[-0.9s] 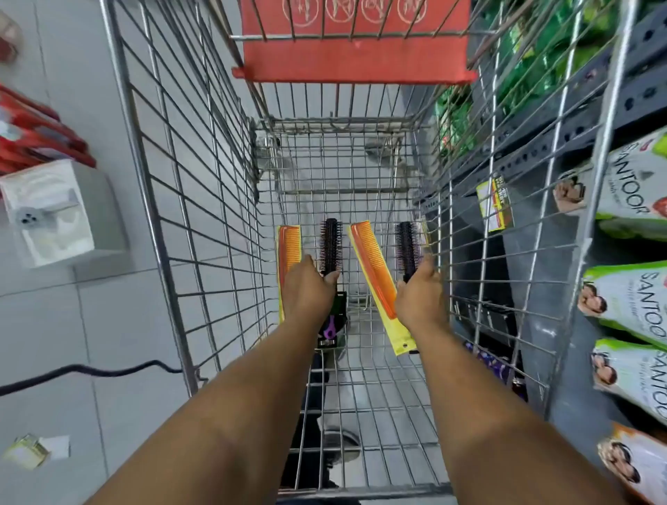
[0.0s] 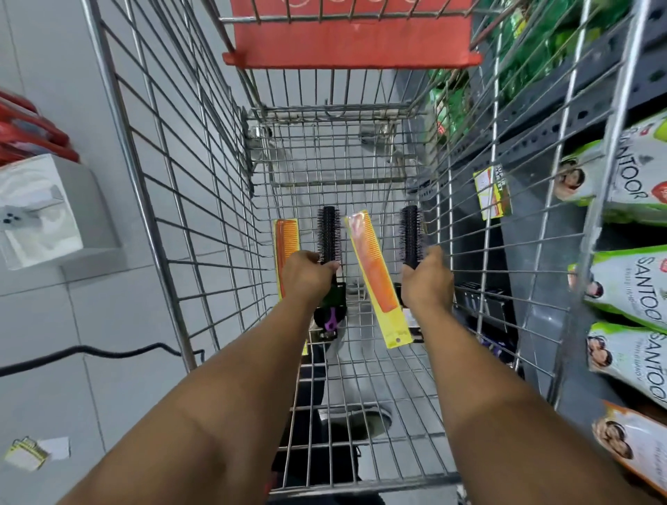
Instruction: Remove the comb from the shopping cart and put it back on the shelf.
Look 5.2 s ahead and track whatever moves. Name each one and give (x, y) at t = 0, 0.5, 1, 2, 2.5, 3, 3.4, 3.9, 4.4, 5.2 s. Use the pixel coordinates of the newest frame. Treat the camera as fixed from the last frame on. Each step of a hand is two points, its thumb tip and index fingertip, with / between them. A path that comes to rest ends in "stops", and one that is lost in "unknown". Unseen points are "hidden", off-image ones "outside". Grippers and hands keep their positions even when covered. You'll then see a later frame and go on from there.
black and purple round hairbrush with green label: (329, 273) (339, 247) (492, 328) hidden outside outside outside outside outside hidden
black and purple round hairbrush with white sticker: (411, 269) (444, 264) outside hidden hidden outside outside hidden hidden hidden
left hand: (338, 257)/(315, 254) (360, 228)/(341, 224) (616, 302)/(558, 268) unknown
right hand: (407, 267)/(427, 254) (436, 233)/(459, 229) outside unknown

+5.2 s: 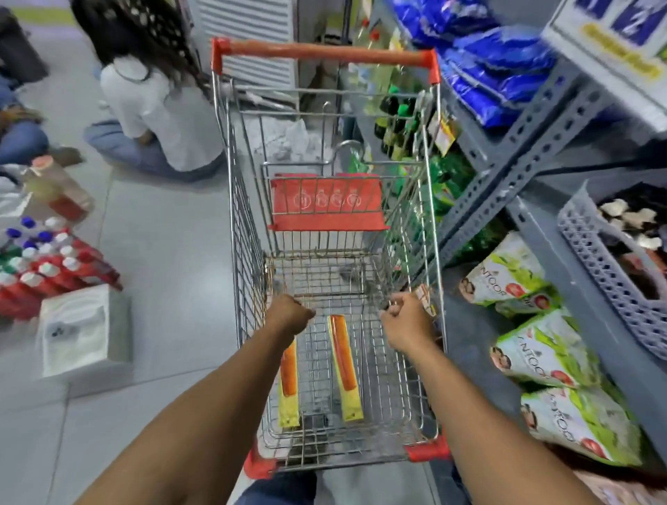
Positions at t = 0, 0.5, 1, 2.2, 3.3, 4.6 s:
orange comb in yellow packet: (288, 375) (288, 375) (288, 381) (317, 338) outside outside
orange comb in yellow packet: (345, 367) (345, 367) (342, 366) (387, 332) outside outside
left hand: (313, 314)/(304, 311) (295, 355)/(288, 349) (291, 360)/(283, 356) (332, 316)/(331, 312) outside outside
right hand: (387, 312)/(389, 300) (354, 354)/(357, 346) (339, 359)/(352, 354) (390, 312)/(385, 323) outside outside

